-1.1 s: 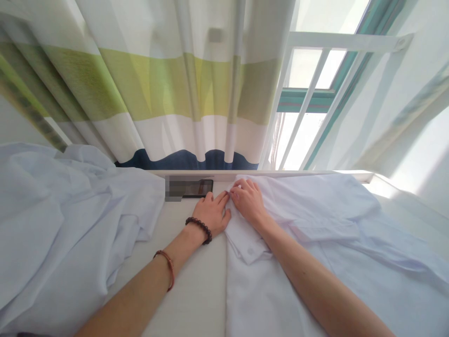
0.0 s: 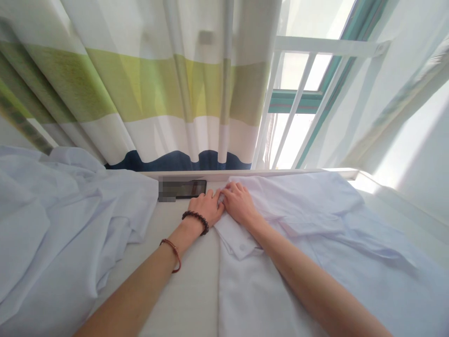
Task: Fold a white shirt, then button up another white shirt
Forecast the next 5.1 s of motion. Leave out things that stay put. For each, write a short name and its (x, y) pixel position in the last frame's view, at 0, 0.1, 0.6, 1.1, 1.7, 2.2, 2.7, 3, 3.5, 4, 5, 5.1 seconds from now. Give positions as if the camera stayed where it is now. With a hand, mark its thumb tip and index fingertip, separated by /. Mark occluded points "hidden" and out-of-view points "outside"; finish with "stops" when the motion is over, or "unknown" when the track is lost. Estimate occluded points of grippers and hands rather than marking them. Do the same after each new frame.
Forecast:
white shirt: (314, 255) (308, 262) (309, 257) (304, 246) (304, 244) (275, 230) (274, 236) (277, 239) (275, 235) (280, 238) (299, 256) (294, 255)
left hand: (222, 202)/(220, 191) (221, 198)/(219, 192) (255, 201)/(249, 188) (236, 177)/(235, 173) (240, 183)/(238, 179) (229, 162)/(230, 149) (247, 194)/(244, 181) (248, 188)/(244, 177) (236, 178)/(227, 162) (243, 209)/(245, 196) (264, 293)/(270, 301) (260, 271)/(265, 272)
right hand: (226, 197)/(220, 194) (232, 196)/(225, 186) (286, 195)/(287, 187) (330, 176)/(329, 181) (329, 173)/(329, 176) (318, 162)/(328, 157) (301, 189)/(303, 179) (302, 188)/(303, 179) (306, 185)/(310, 176) (300, 197)/(301, 187) outside/(307, 289) outside/(309, 306)

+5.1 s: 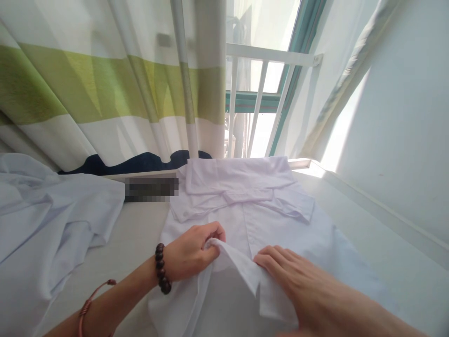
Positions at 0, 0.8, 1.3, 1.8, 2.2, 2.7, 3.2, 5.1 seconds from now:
white shirt: (246, 232) (247, 222) (248, 214) (247, 215) (252, 213) (250, 207) (250, 215) (247, 193)
right hand: (272, 330)/(255, 270) (373, 250)/(360, 242) (341, 216)/(331, 213) (339, 206)/(338, 199) (275, 208)/(269, 203) (276, 218)/(268, 214) (271, 216)/(267, 218) (287, 179)/(289, 179)

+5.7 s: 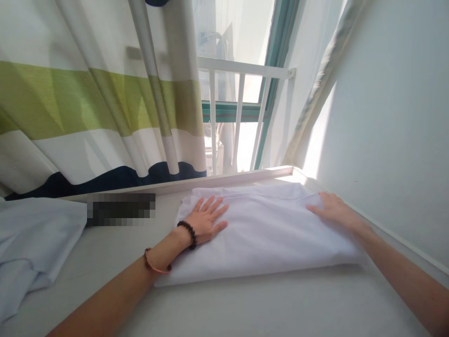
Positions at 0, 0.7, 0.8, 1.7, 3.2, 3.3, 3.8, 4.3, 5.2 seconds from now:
white shirt: (260, 232) (241, 257) (237, 258) (238, 260) (239, 255) (238, 254) (239, 252) (238, 253) (240, 247)
left hand: (226, 223)/(229, 207) (185, 228)/(189, 214) (180, 230)/(183, 219) (168, 230)/(167, 221) (195, 208)/(198, 197) (212, 209)/(213, 203) (234, 208)/(230, 207) (232, 203)/(231, 204) (239, 203)/(238, 203)

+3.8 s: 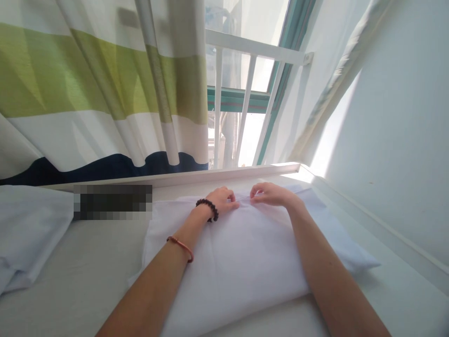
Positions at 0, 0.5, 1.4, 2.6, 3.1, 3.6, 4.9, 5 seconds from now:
white shirt: (242, 253) (241, 253) (243, 247) (244, 243) (241, 240) (242, 242) (245, 249) (243, 250)
left hand: (238, 205)/(234, 204) (236, 200)/(235, 201) (243, 200)/(243, 200) (248, 197)/(244, 196) (244, 187)/(240, 193) (242, 187)/(238, 191) (158, 209)/(171, 198) (167, 208)/(179, 199)
right hand: (254, 201)/(252, 201) (253, 197)/(253, 199) (306, 190)/(312, 194) (305, 187)/(304, 191) (302, 182)/(299, 187) (298, 186)/(299, 191) (207, 201)/(206, 196) (208, 202)/(209, 195)

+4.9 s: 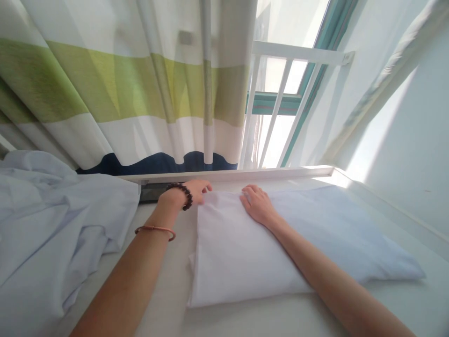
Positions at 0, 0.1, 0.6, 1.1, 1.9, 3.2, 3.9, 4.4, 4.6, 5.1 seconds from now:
white shirt: (284, 242) (281, 243) (271, 240) (264, 236) (213, 268) (219, 252) stops
left hand: (202, 198)/(211, 190) (210, 197)/(218, 191) (247, 209)/(242, 195) (231, 214)/(226, 196) (254, 226)/(262, 211) (296, 210)/(297, 206) stops
right hand: (244, 195)/(242, 190) (244, 196)/(244, 190) (276, 193)/(278, 187) (337, 207)/(336, 198) (320, 232)/(330, 242) (341, 259)/(344, 257) (353, 252)/(350, 247) (344, 255)/(350, 251) (350, 267)/(338, 259) (352, 268)/(351, 269)

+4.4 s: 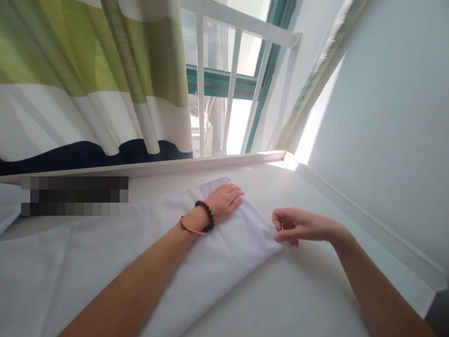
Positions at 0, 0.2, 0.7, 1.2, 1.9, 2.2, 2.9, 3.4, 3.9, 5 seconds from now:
right hand: (276, 241)/(283, 236) (279, 253)/(273, 245) (282, 252)/(283, 252) (288, 258)/(288, 249) (288, 255)/(297, 249) (284, 262)/(281, 247) (286, 260)/(284, 253) (285, 264)/(288, 252) (283, 261)/(277, 252) (277, 239)/(281, 232)

